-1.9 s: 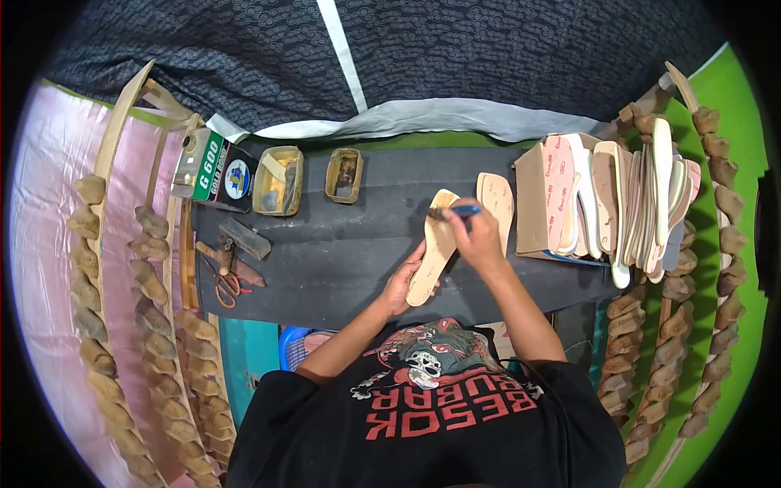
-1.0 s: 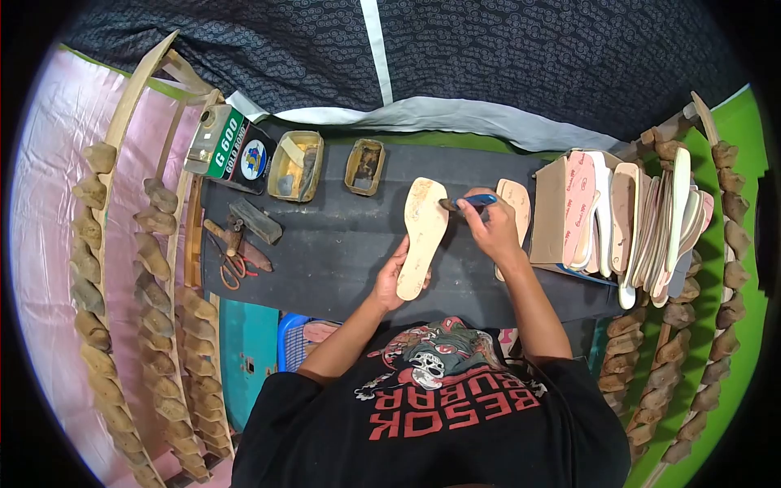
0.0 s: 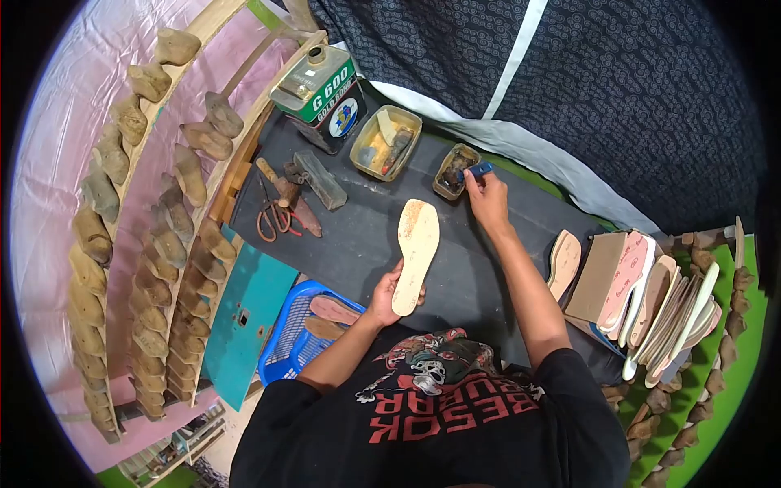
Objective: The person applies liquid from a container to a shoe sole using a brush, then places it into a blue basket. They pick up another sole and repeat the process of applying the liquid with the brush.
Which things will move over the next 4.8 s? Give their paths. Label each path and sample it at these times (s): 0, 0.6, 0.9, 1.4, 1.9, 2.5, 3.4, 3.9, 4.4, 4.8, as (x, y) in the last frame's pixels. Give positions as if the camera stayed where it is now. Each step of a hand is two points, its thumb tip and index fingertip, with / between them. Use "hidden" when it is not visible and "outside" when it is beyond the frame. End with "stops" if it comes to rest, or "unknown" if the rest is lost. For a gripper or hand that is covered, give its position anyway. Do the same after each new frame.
tan shoe sole: (416, 256) (444, 243) (451, 241) (461, 245) (473, 259) (483, 262) (490, 263) (490, 265) (490, 257) (486, 259)
blue-handled brush: (473, 172) (503, 197) (507, 219) (513, 242) (525, 238) (540, 242) (544, 260) (541, 249) (542, 260) (543, 255)
left hand: (399, 273)/(415, 255) (424, 256)/(444, 241) (431, 255)/(451, 239) (442, 258)/(462, 243) (453, 271)/(472, 254) (462, 268)/(480, 255) (469, 267)/(486, 255) (467, 271)/(483, 257) (468, 264)/(484, 247) (464, 266)/(479, 249)
right hand: (467, 172)/(472, 177) (502, 197)/(501, 193) (504, 223)/(509, 218) (510, 246)/(515, 241) (521, 243)/(527, 235) (536, 246)/(543, 240) (540, 262)/(546, 256) (537, 251)/(543, 246) (539, 262)/(545, 258) (539, 258)/(546, 253)

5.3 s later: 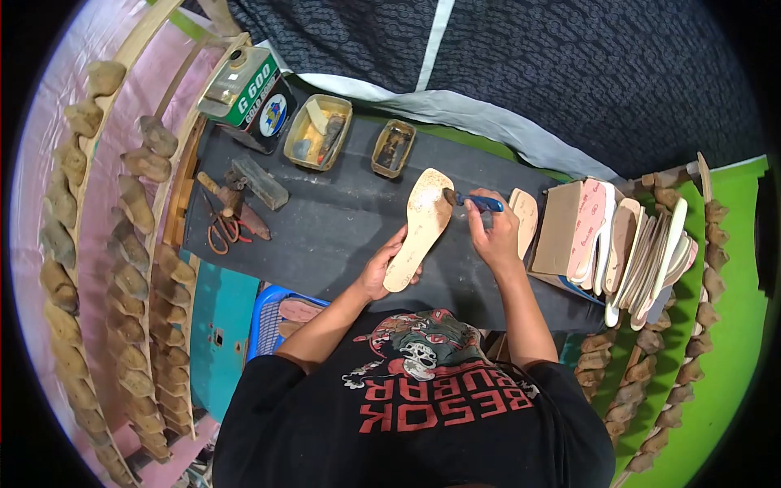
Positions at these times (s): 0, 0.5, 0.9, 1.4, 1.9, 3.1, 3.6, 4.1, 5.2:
tan shoe sole: (421, 231) (383, 234) (364, 239) (372, 226) (408, 214) (416, 224) (424, 228) (442, 240) (450, 239)
blue-handled brush: (472, 201) (438, 168) (405, 149) (416, 145) (452, 170) (462, 208) (477, 221) (498, 229) (497, 234)
left hand: (400, 245)/(414, 224) (366, 254)/(379, 229) (351, 263)/(361, 236) (358, 247)/(370, 224) (389, 229)/(404, 210) (396, 242)/(415, 221) (402, 244)/(423, 222) (426, 259)/(441, 233) (432, 257)/(448, 233)
right hand: (468, 206)/(473, 199) (434, 173)/(438, 164) (401, 151)/(406, 150) (410, 145)/(414, 145) (449, 172)/(452, 166) (462, 210)/(464, 203) (476, 223)/(477, 216) (496, 232)/(496, 225) (494, 238)/(498, 231)

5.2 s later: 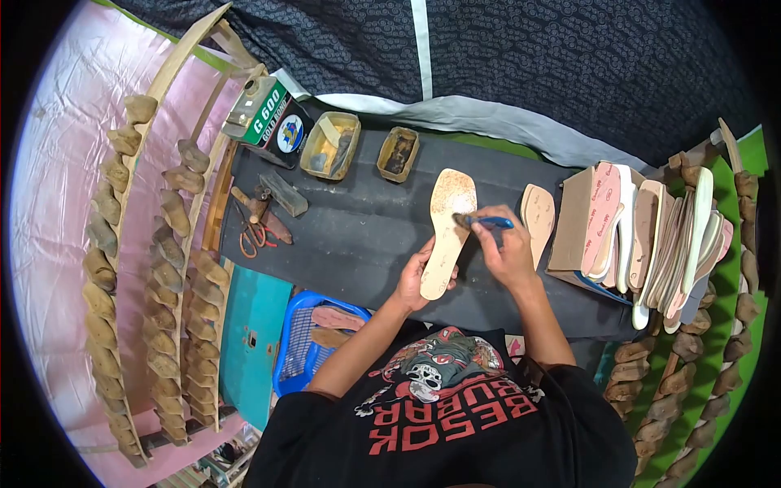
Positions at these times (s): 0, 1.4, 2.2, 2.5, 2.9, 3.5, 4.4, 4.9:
tan shoe sole: (448, 234) (466, 241) (458, 242) (459, 244) (443, 237) (423, 230) (405, 230) (410, 223)
blue-handled brush: (482, 222) (508, 210) (481, 235) (494, 217) (481, 223) (453, 188) (405, 148) (414, 181)
left hand: (428, 252)/(448, 230) (447, 260)/(455, 234) (437, 257)/(447, 233) (435, 262)/(448, 237) (420, 256)/(434, 230) (398, 249)/(413, 225) (382, 249)/(398, 230) (386, 241)/(402, 220)
right hand: (479, 226)/(482, 218) (503, 216)/(507, 211) (479, 240)/(482, 232) (492, 222)/(496, 218) (477, 228)/(479, 221) (451, 193)/(453, 188) (400, 150)/(406, 146) (410, 186)/(412, 180)

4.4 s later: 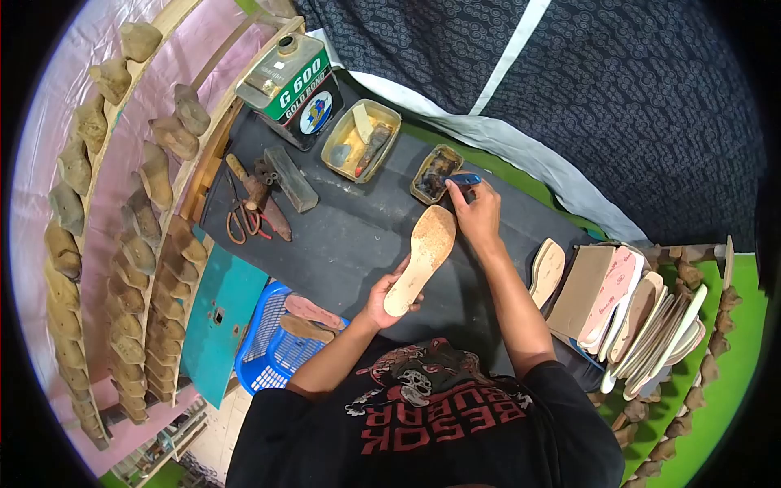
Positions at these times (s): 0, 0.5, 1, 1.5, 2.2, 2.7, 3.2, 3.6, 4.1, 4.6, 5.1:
tan shoe sole: (423, 260) (436, 259) (447, 270) (443, 258) (442, 257) (444, 255) (443, 256) (444, 257) (434, 253) (435, 252) (442, 248)
blue-handled brush: (456, 181) (468, 233) (472, 262) (459, 295) (467, 296) (492, 283) (492, 286) (487, 289) (483, 284) (489, 282) (475, 281)
left hand: (397, 276)/(414, 256) (408, 275)/(425, 251) (422, 285)/(438, 257) (415, 281)/(429, 248) (415, 281)/(427, 246) (416, 281)/(429, 244) (415, 281)/(428, 243) (416, 282)/(429, 245) (408, 280)/(421, 244) (412, 277)/(420, 242) (414, 275)/(437, 252)
right hand: (451, 182)/(458, 178) (463, 238)/(466, 231) (465, 269)/(471, 262) (457, 303)/(460, 292) (463, 302)/(469, 293) (484, 289)/(491, 282) (486, 289)/(494, 284) (480, 291)/(487, 285) (474, 288)/(484, 282) (477, 280)/(493, 277) (465, 280)/(480, 277)

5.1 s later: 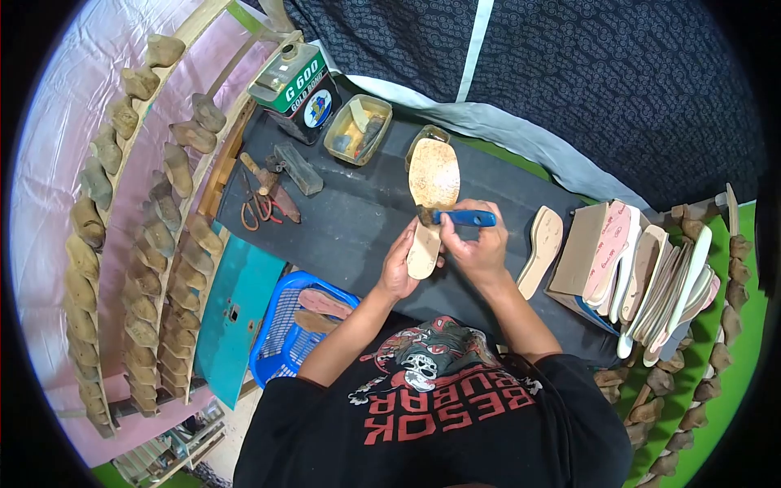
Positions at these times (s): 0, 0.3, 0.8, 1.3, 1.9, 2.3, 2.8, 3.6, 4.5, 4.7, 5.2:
tan shoe sole: (431, 204) (425, 206) (423, 202) (424, 202) (370, 197) (375, 204) (391, 194) (416, 191) (424, 192) stops
blue-handled brush: (456, 217) (466, 214) (481, 210) (472, 217) (461, 170) (435, 154) (457, 154) (465, 217) (457, 219) (448, 228) (470, 221)
left hand: (406, 228)/(428, 211) (405, 228)/(425, 209) (402, 225)/(419, 204) (403, 223)/(421, 203) (355, 219)/(368, 199) (363, 229)/(374, 207) (380, 217)/(386, 194) (405, 220)/(408, 193) (408, 220)/(417, 193) stops
right hand: (448, 218)/(460, 211) (454, 214)/(467, 208) (470, 209)/(481, 206) (460, 216)/(473, 209) (459, 170)/(463, 165) (431, 156)/(437, 155) (453, 154)/(456, 152) (464, 214)/(465, 209) (450, 222)/(457, 214) (444, 229)/(450, 222) (466, 221)/(473, 215)

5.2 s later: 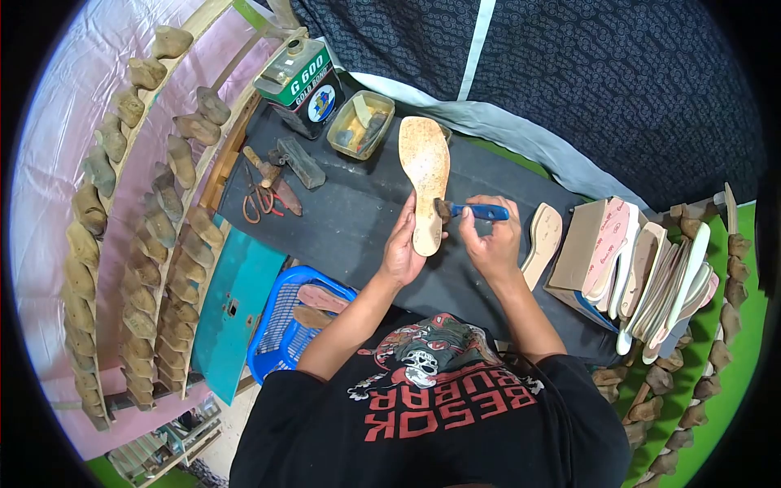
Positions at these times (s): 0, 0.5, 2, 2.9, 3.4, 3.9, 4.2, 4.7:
tan shoe sole: (427, 184) (429, 185) (420, 181) (375, 172) (387, 164) (401, 170) (406, 174) (416, 174)
blue-handled brush: (471, 211) (476, 204) (463, 210) (441, 150) (455, 146) (460, 192) (464, 200) (468, 208)
left hand: (411, 211)/(419, 188) (413, 214)/(423, 192) (405, 208)/(413, 188) (368, 198)/(372, 179) (382, 187)/(384, 170) (399, 196)/(396, 172) (405, 202)/(401, 175) (415, 205)/(412, 175)
right hand: (467, 211)/(474, 205) (472, 204)/(478, 199) (457, 213)/(464, 205) (435, 150)/(441, 150) (451, 144)/(453, 143) (456, 191)/(459, 188) (461, 200)/(464, 194) (463, 209)/(468, 202)

